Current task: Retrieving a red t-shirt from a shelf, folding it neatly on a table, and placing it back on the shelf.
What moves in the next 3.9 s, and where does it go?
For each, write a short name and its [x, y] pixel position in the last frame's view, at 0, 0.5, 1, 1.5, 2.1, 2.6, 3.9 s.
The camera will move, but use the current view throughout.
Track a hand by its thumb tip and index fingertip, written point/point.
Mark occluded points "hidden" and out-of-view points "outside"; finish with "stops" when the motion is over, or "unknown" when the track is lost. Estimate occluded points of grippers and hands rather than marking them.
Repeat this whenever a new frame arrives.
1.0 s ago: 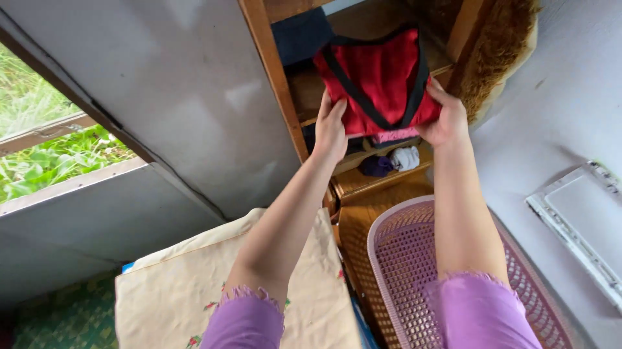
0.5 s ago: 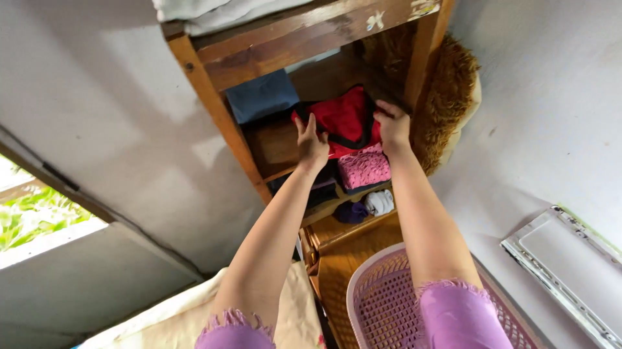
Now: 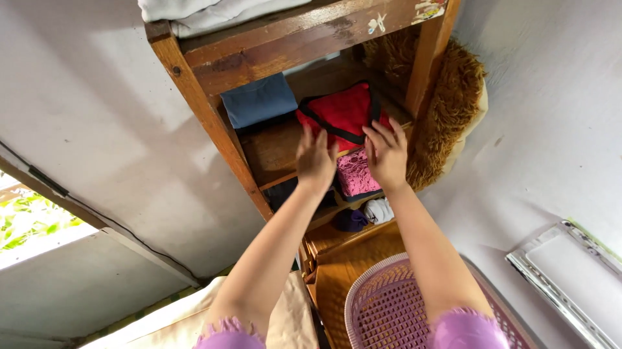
folded red t-shirt with black trim: [340, 114] [338, 96] [334, 79] [329, 75] [334, 83] [334, 83] hidden
left hand: [337, 144]/[324, 131] [328, 126]/[316, 107] [336, 119]/[326, 102] [341, 111]/[322, 103] [346, 143]/[327, 129] [308, 232]/[303, 204] outside
right hand: [368, 137]/[363, 127] [371, 118]/[362, 107] [362, 114]/[357, 101] [360, 102]/[360, 92] [365, 118]/[370, 109] [349, 185]/[365, 159] outside/[281, 331]

